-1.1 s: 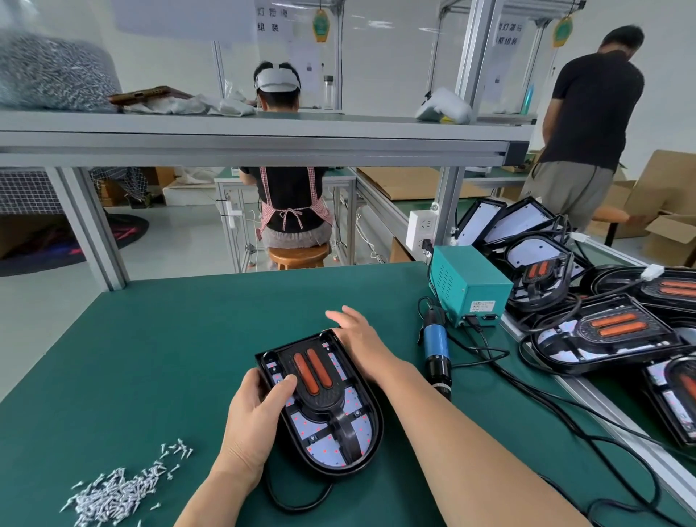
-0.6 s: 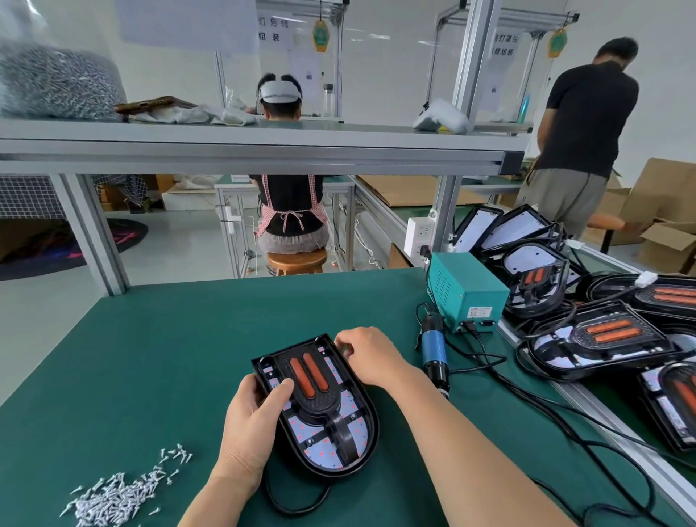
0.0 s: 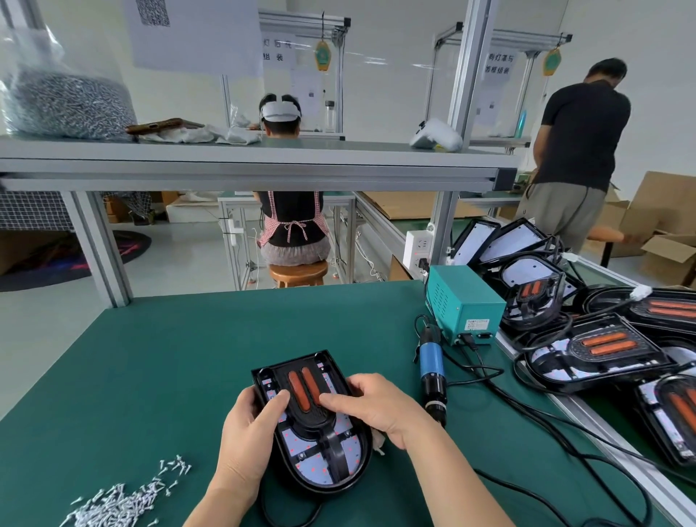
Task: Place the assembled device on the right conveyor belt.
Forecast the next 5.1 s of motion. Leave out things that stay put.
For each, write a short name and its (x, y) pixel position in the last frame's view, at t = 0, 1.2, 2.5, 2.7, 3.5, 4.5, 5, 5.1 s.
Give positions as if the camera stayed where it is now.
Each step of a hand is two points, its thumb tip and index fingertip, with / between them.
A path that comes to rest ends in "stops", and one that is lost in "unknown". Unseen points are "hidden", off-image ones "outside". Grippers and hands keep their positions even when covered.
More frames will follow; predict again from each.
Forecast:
black lamp assembly with orange strips: (312, 418) (324, 392) (378, 351) (400, 342) (556, 329) (649, 348) (651, 348) (643, 358)
left hand: (283, 396)/(284, 391) (294, 385)/(301, 395) (332, 369)/(346, 389) (342, 384)/(350, 370) (374, 361)/(370, 336) (387, 353)/(381, 332) stops
right hand: (318, 398)/(328, 396) (345, 367)/(348, 364) (401, 343)/(408, 336) (422, 337)/(434, 327) (586, 340)/(597, 336) (680, 365)/outside (691, 359)/outside (683, 365)/outside

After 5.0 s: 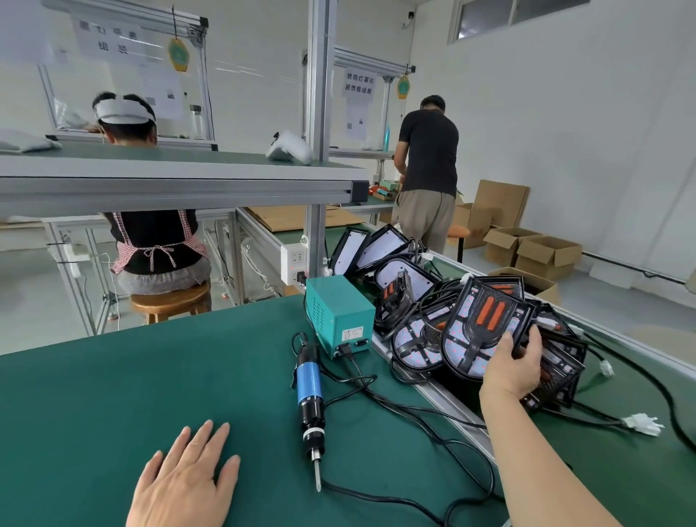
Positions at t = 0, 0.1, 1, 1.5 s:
black lamp assembly with orange strips: (485, 328) (481, 338) (493, 355) (493, 355)
right hand: (509, 333)/(533, 326) (505, 339)/(524, 328) (402, 357)/(416, 319) (406, 362)/(408, 324)

